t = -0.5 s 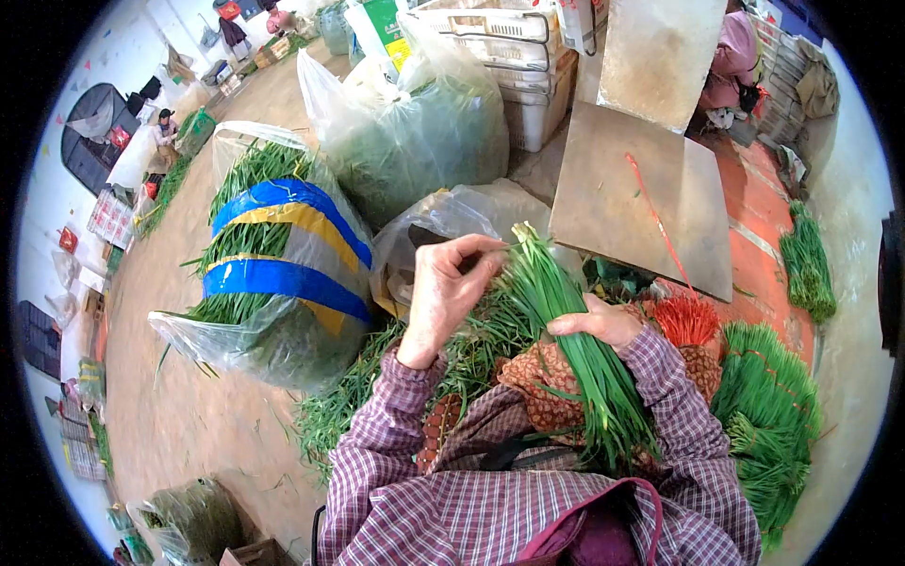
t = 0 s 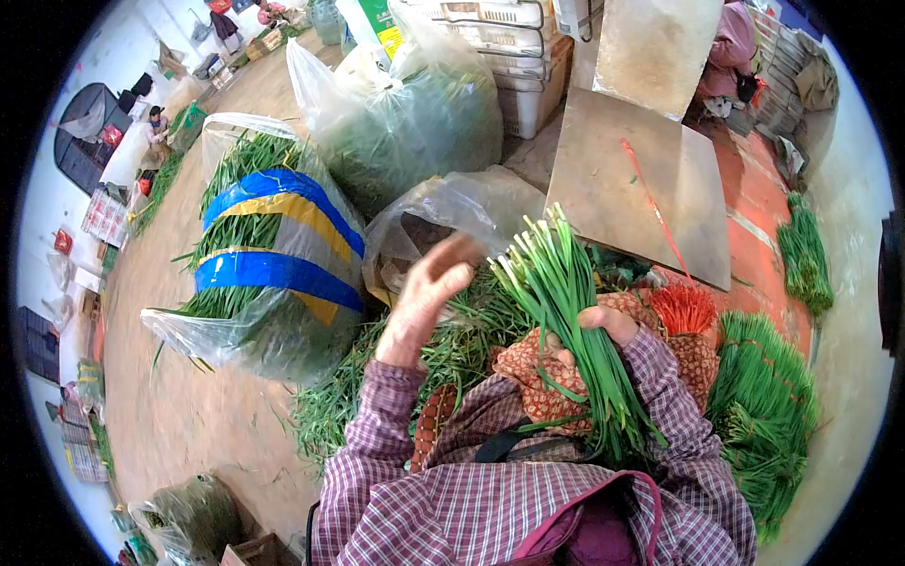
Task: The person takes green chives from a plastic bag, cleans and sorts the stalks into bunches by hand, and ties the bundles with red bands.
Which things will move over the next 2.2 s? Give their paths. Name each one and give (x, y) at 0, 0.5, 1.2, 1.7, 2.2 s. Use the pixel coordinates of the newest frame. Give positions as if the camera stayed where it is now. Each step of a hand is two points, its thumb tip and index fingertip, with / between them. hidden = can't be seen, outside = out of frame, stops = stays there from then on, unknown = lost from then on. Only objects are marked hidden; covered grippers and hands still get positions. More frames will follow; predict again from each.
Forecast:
bunch of green chives: (580, 333) (534, 350) (502, 358) (408, 284) (423, 289)
left hand: (464, 269)/(463, 234) (502, 264)/(522, 239) (458, 268)/(462, 243) (289, 243)/(287, 232) (306, 248)/(302, 236)
right hand: (577, 318)/(542, 326) (543, 313)/(499, 328) (489, 307)/(492, 294) (602, 231)/(598, 230) (503, 277)/(515, 260)

